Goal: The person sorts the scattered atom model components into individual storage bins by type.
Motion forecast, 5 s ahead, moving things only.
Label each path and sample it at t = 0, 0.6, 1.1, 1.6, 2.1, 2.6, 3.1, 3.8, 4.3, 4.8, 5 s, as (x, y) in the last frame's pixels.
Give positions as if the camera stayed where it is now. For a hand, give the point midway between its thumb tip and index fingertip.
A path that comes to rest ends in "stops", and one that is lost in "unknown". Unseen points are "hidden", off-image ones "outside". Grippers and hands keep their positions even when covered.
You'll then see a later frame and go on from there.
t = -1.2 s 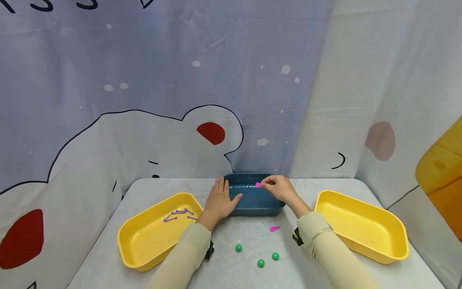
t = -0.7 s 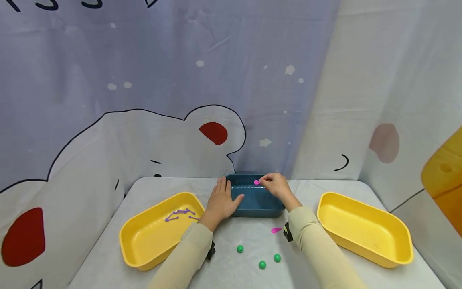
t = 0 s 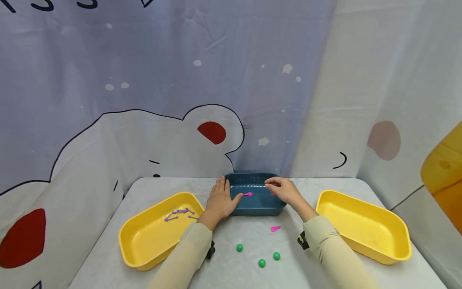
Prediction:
pink teardrop-shaped model piece: (275, 229) (275, 229) (275, 229) (275, 229) (275, 229) (275, 230) (276, 230) (273, 225) (271, 215) (269, 202) (268, 197)
right hand: (263, 184) (269, 203) (273, 217) (275, 225) (274, 226) (275, 229) (275, 229) (273, 224) (271, 214) (268, 201) (268, 196)

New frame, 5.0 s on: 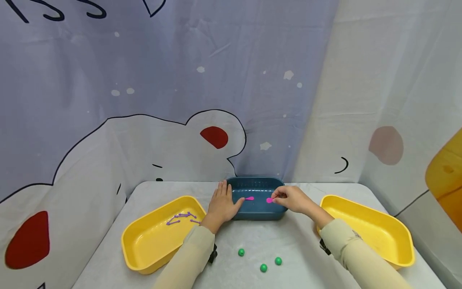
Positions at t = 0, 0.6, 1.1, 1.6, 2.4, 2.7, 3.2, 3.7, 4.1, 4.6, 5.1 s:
pink teardrop-shaped model piece: (270, 201) (269, 189) (269, 185) (269, 200) stops
green atom ball: (278, 261) (278, 261) (278, 261) (278, 261) (278, 261) (278, 261) (278, 261) (278, 261) (279, 261) (279, 260) (292, 255)
right hand: (270, 199) (269, 189) (268, 185) (266, 186) (275, 229) (277, 239) (275, 251) (275, 256) (274, 259) (274, 259) (286, 254)

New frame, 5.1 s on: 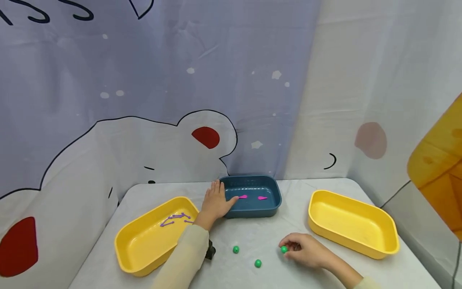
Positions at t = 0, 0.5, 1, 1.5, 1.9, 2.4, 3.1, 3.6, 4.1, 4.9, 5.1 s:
green atom ball: (284, 250) (306, 241) (330, 228) (356, 225) (369, 227) (376, 225) (353, 220) (353, 220) (353, 220) (353, 220) hidden
left hand: (228, 188) (239, 187) (264, 189) (287, 197) (306, 205) unknown
right hand: (278, 249) (298, 239) (322, 225) (347, 222) (357, 223) (355, 221) (353, 217) (364, 220) (368, 222) stops

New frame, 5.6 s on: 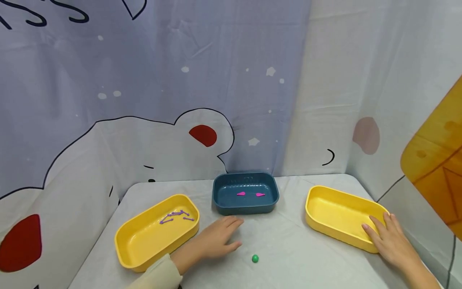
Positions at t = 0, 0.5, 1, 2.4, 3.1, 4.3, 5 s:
green atom ball: (233, 245) (233, 245) (233, 245) (266, 222) (298, 213) (325, 192) (349, 218)
left hand: (241, 229) (233, 242) (233, 244) (265, 223) (297, 214) (321, 193) (317, 192)

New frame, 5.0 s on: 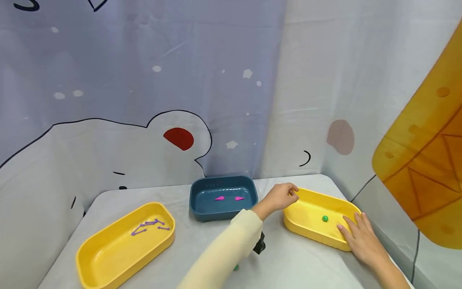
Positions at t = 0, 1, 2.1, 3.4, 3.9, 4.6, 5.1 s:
green atom ball: (236, 267) (236, 267) (236, 267) (234, 267) (234, 263) (242, 254) (258, 243)
left hand: (294, 194) (268, 220) (235, 252) (232, 265) (233, 262) (241, 252) (257, 243)

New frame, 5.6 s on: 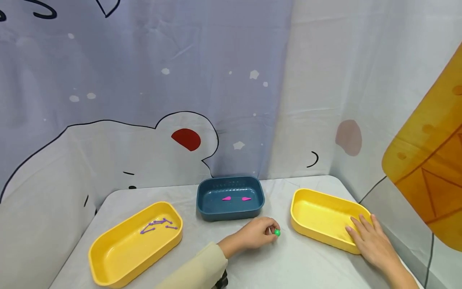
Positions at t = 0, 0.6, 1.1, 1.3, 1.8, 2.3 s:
green atom ball: (277, 233) (292, 215) (309, 210) (313, 207) (316, 213) (316, 213)
left hand: (275, 232) (290, 215) (306, 210) (309, 207) (308, 199) (298, 201)

